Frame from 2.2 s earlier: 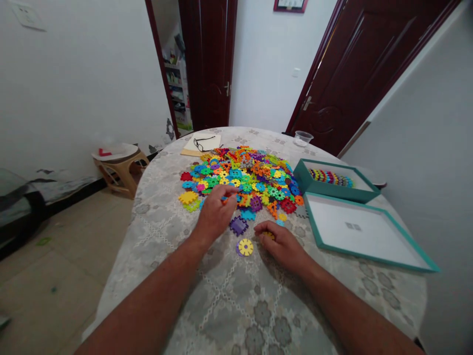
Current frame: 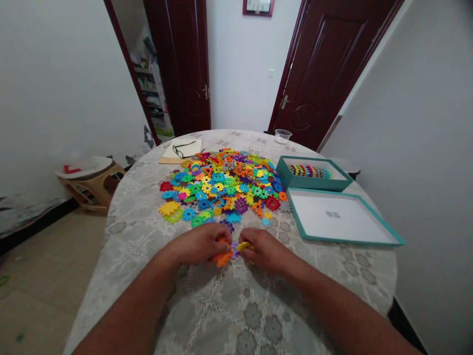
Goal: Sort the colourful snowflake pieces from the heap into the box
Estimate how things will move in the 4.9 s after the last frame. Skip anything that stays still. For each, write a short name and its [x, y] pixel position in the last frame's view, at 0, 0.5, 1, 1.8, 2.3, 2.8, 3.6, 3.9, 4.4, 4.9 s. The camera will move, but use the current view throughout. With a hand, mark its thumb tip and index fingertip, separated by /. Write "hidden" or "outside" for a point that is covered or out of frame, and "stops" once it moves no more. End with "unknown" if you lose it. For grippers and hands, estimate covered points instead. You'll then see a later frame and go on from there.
yellow round snowflake piece: [244, 246] [302, 208] [305, 219] stops
purple round snowflake piece: [235, 251] [235, 251] [233, 250] [297, 206] stops
small light blue snowflake piece: [265, 222] [265, 222] [265, 222] [265, 222] [265, 221] hidden hidden hidden [307, 214] [307, 214]
small yellow snowflake piece: [268, 215] [268, 215] [268, 215] [268, 215] [268, 215] [272, 222] [271, 227] [271, 226] [274, 224] [280, 212]
orange toothed square piece: [222, 258] [211, 224] [223, 238] [223, 235] [227, 230] [227, 232] [227, 232] [226, 230] [227, 226] [232, 224]
dark purple toothed square piece: [226, 225] [226, 225] [226, 225] [228, 230] [234, 227] [234, 228] [234, 228] [233, 226] [234, 222] [238, 221]
left hand: [232, 250]/[230, 249] [210, 220]/[211, 218] [220, 235]/[227, 222] [220, 237]/[220, 227] [229, 230]/[228, 230] [229, 233]/[227, 233] [230, 232]/[228, 233] [230, 230]/[226, 232] [229, 228]/[226, 227] [233, 225]/[231, 226]
right hand: [245, 253]/[243, 252] [305, 201]/[304, 196] [232, 260]/[235, 249] [299, 207]/[299, 207] [268, 222]/[268, 218] [268, 226]/[269, 219] [276, 222]/[276, 223] [307, 206]/[304, 201] [276, 228]/[277, 226] [286, 218]/[283, 219]

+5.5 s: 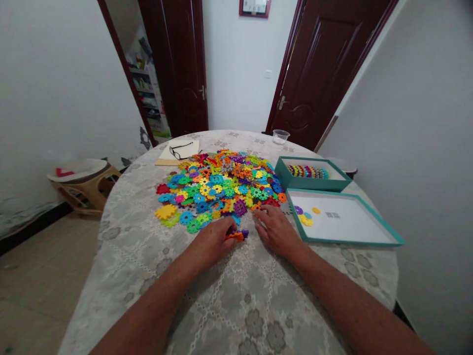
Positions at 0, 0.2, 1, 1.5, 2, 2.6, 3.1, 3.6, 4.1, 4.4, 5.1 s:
orange triangular piece: [256, 207] [257, 209] [286, 147] hidden hidden hidden hidden hidden hidden hidden hidden
red toothed square piece: [272, 202] [272, 202] [272, 202] [269, 203] [248, 224] [238, 229] [240, 230] [239, 230] [239, 230] hidden hidden
dark toothed square piece: hidden hidden hidden hidden [250, 202] [250, 202] [259, 210] [268, 217] [240, 226] stops
left hand: [238, 238]/[235, 236] [236, 240]/[236, 237] [234, 238]/[233, 238] [236, 237]/[236, 237] [233, 240]/[237, 231] [236, 235]/[234, 236] [237, 237]/[235, 239] [236, 238]/[234, 239] [232, 239]/[242, 225] [234, 239]/[237, 235] [231, 237]/[231, 235]
right hand: [258, 224]/[252, 213] [258, 224]/[252, 216] [291, 156]/[288, 145] [268, 208]/[272, 200] [253, 228]/[251, 229] [261, 214]/[254, 207] [280, 214]/[280, 207] [269, 217]/[271, 214] [246, 225]/[238, 228] [246, 218]/[240, 222] [242, 209]/[237, 206]

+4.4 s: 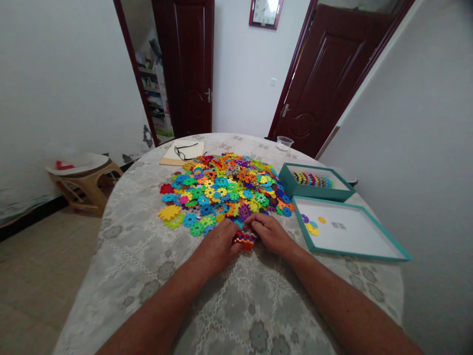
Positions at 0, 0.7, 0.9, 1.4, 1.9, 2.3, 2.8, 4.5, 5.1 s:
orange toothed square piece: [245, 245] [243, 241] [243, 241] [249, 241] [252, 236] [253, 240] [258, 237] hidden hidden
violet toothed square piece: [245, 212] [243, 213] [246, 223] [249, 231] [252, 228] [253, 232] [258, 229] hidden hidden
left hand: [239, 244]/[242, 240] [237, 242]/[237, 240] [237, 242]/[238, 239] [242, 243]/[249, 232] [246, 240]/[249, 219] [246, 241]/[248, 220] [245, 243]/[250, 223] [200, 203]/[203, 196] [158, 206]/[161, 198]
right hand: [252, 223]/[245, 227] [248, 214]/[242, 210] [252, 220]/[248, 219] [262, 238]/[249, 226] [256, 241]/[249, 228] [255, 244]/[250, 234] [257, 241]/[253, 232] [293, 171]/[298, 179] unknown

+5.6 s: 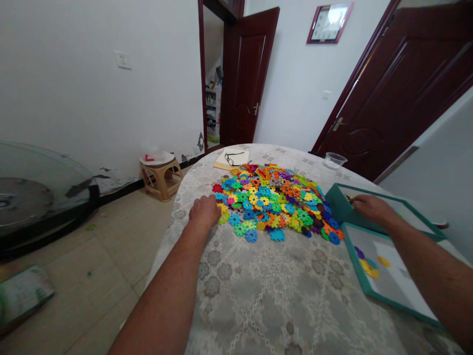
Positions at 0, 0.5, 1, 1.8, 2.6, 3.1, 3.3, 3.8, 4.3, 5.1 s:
yellow toothed square piece: [222, 209] [239, 216] [265, 235] [266, 231] [267, 235] [280, 246] [282, 246] [287, 249] [288, 249] [257, 214]
lime toothed square piece: hidden hidden [302, 222] [297, 222] [307, 227] [302, 249] [301, 247] [299, 243] [297, 245] hidden
left hand: [218, 207]/[215, 203] [241, 219]/[238, 212] [266, 241]/[271, 228] [264, 231]/[272, 224] [268, 232]/[270, 234] [276, 244]/[283, 241] [276, 243]/[277, 250] [283, 245]/[285, 249] [282, 247]/[296, 235] [255, 215]/[255, 214]

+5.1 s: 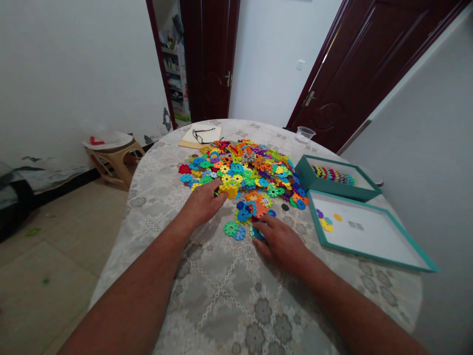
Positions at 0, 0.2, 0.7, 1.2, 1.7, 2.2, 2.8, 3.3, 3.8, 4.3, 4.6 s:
yellow toothed square piece: [229, 192] [230, 194] [229, 192] [229, 193] [230, 193] [229, 192] [230, 192] [228, 193] [233, 206] stops
blue and green round snowflake pair: [257, 233] [258, 228] [301, 203] [318, 210] [331, 216] stops
small golden snowflake piece: hidden hidden [264, 229] [264, 229] [264, 232] [300, 221] [333, 211] stops
left hand: [224, 194]/[225, 193] [225, 196]/[225, 194] [224, 195]/[225, 191] [225, 195]/[226, 191] [225, 196]/[224, 196] [226, 194]/[224, 191] [225, 195]/[224, 191] [223, 195]/[222, 195] [226, 213]/[226, 211] stops
right hand: [256, 240]/[250, 228] [262, 233]/[255, 228] [307, 204]/[302, 195] [307, 207]/[302, 204] [267, 237]/[266, 235] [327, 202]/[321, 199] [253, 238]/[247, 234] [240, 236]/[243, 232] [240, 235]/[240, 231] [233, 235]/[232, 229] [235, 236]/[233, 238]

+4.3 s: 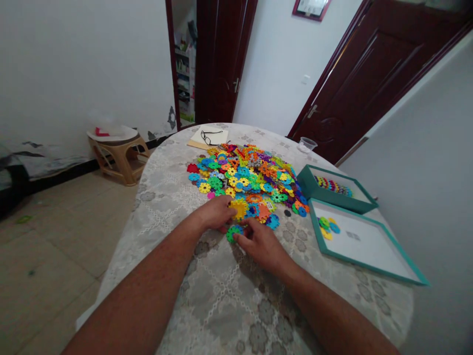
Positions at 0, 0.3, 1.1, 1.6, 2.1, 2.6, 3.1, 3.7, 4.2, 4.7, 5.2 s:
yellow toothed square piece: [239, 209] [239, 209] [244, 229] [246, 228] [250, 228] [247, 229] [252, 231] [259, 232] [263, 233] [267, 231] [269, 236]
lime toothed square piece: hidden hidden [247, 224] [249, 223] [252, 222] [248, 223] [253, 227] [259, 228] [264, 228] [267, 228] hidden
blue round snowflake piece: [246, 231] [248, 232] [333, 230] stops
green round snowflake piece: [234, 234] [238, 233] [332, 228] stops
blue toothed square piece: [252, 211] [252, 211] [252, 211] [253, 208] [259, 221] [251, 219] [253, 223] [260, 224] [265, 225] stops
orange toothed square piece: [263, 212] [263, 212] [263, 212] [263, 212] [263, 212] [263, 212] [266, 209] [270, 222] [272, 226] [274, 225] [271, 230]
left hand: [236, 214]/[237, 212] [236, 213]/[236, 212] [237, 228]/[240, 226] [238, 228]/[244, 227] [242, 227]/[245, 222] [242, 228]/[246, 224] [245, 231]/[247, 226] [252, 233]/[253, 229] [256, 235]/[262, 226] [263, 236]/[268, 216] [264, 228]/[268, 217]
right hand: [239, 236]/[238, 230] [242, 236]/[240, 238] [273, 212]/[271, 202] [258, 215]/[255, 202] [265, 230]/[253, 214] [270, 212]/[267, 204] [271, 212]/[270, 208] [275, 221]/[274, 222] [266, 240]/[263, 224] [267, 237]/[263, 223] [276, 241]/[267, 221]

